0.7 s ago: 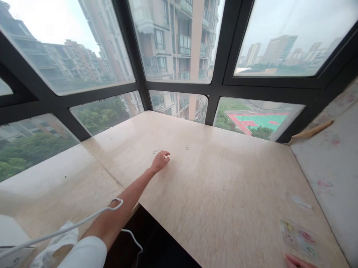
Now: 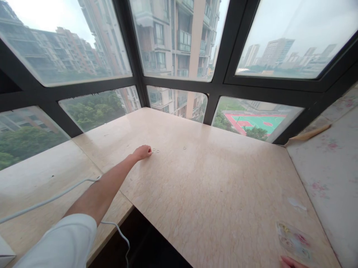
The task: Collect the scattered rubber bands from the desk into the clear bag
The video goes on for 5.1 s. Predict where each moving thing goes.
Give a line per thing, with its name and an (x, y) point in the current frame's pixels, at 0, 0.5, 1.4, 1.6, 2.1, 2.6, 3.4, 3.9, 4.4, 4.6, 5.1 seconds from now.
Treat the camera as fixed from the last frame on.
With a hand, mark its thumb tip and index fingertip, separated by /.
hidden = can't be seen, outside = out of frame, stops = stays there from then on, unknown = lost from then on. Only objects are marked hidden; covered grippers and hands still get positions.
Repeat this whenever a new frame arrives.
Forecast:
small rubber band: (152, 153) (164, 160) (317, 243) (318, 246) hidden hidden hidden hidden hidden hidden hidden
small rubber band: (185, 147) (185, 147) (185, 147) (185, 147) (185, 147) (185, 147) (185, 147) (186, 153) (204, 172) (229, 196) (320, 259)
left hand: (149, 154)/(150, 155) (166, 164)/(163, 164) (306, 243)/(310, 249) (313, 247)/(318, 254) (265, 214)/(267, 217) (203, 191)/(205, 193) (197, 191)/(202, 194) (198, 190)/(202, 192) (198, 188)/(202, 190) stops

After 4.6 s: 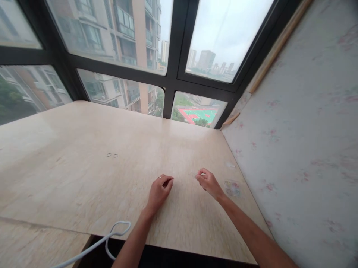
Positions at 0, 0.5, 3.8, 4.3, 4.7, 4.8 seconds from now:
small rubber band: (196, 177) (246, 193) hidden hidden hidden hidden
small rubber band: (109, 155) (109, 155) (148, 156) (204, 172) (224, 178) (229, 179)
left hand: (171, 180)/(174, 181) (173, 179)/(174, 180) (151, 153)/(146, 156) (206, 173)/(200, 174) (226, 179)/(221, 180) (230, 181)/(227, 181)
right hand: (196, 175)/(199, 177) (247, 192)/(249, 196) (236, 211)/(238, 223) (239, 209)/(244, 225) stops

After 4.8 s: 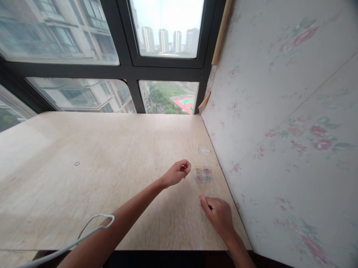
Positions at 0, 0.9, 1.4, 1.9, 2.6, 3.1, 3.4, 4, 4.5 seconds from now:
small rubber band: (77, 164) (77, 164) (77, 164) (77, 164) (78, 166) (74, 171) (78, 169) (146, 165) (185, 179)
left hand: (191, 171)/(189, 171) (186, 170)/(189, 173) (135, 176)/(141, 176) (128, 182)/(134, 183) (127, 181)/(131, 186) (125, 183)/(127, 186) (126, 180)/(130, 182) (124, 177)/(131, 175) (125, 177)/(130, 174)
right hand: (202, 197)/(209, 214) (202, 198)/(210, 213) (183, 197)/(195, 211) (95, 173)/(102, 175) (80, 165)/(78, 165) (70, 173)/(77, 171) (74, 172)/(82, 170) (143, 166)/(145, 168) (185, 180)/(188, 184)

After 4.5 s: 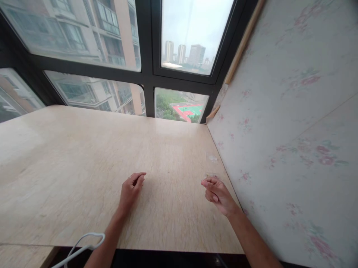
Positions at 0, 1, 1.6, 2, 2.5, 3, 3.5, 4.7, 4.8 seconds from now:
small rubber band: (202, 182) (222, 183) (221, 182) (221, 182) (222, 182) hidden hidden hidden hidden
right hand: (204, 183)/(205, 187) (222, 182)/(221, 185) (222, 182)/(220, 183) (222, 182)/(219, 182) (224, 183)/(221, 182) (209, 200)/(220, 217) (210, 158)/(213, 153) (223, 147)/(205, 149) (221, 149)/(202, 152)

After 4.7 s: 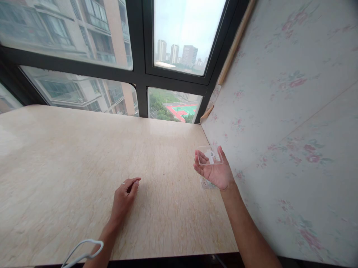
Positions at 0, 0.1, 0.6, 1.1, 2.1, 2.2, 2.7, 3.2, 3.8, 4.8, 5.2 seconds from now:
clear plastic lid with white label: (209, 156) (209, 161) (199, 189) (216, 183) (210, 179) stops
left hand: (137, 183)/(140, 180) (137, 183)/(140, 180) (196, 210)/(185, 172) (211, 195)/(207, 171) (211, 189)/(207, 170) (211, 189)/(207, 170) (211, 188)/(207, 170) (211, 190)/(207, 170) (208, 190)/(206, 170) stops
right hand: (218, 147)/(200, 151) (216, 150)/(198, 154) (206, 172)/(187, 179) (221, 190)/(221, 174) (215, 185)/(215, 171) (216, 185)/(216, 172) (216, 184)/(216, 172) (216, 186)/(216, 174) (217, 186)/(213, 177) (212, 187)/(206, 171) (213, 187)/(206, 171)

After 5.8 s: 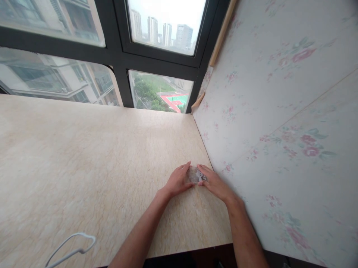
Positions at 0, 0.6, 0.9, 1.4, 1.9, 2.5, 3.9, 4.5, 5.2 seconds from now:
left hand: (194, 185)/(192, 162) (194, 184)/(194, 166) (193, 183)/(194, 167) (196, 187)/(192, 163) (158, 207)/(167, 185) (108, 225)/(116, 210) (105, 236)/(118, 219) (112, 225)/(121, 212) (111, 223)/(117, 209)
right hand: (200, 181)/(194, 165) (201, 182)/(192, 168) (201, 182)/(194, 166) (199, 182)/(195, 162) (153, 220)/(150, 218) (126, 230)/(125, 230) (94, 255)/(89, 257) outside/(94, 251) unknown

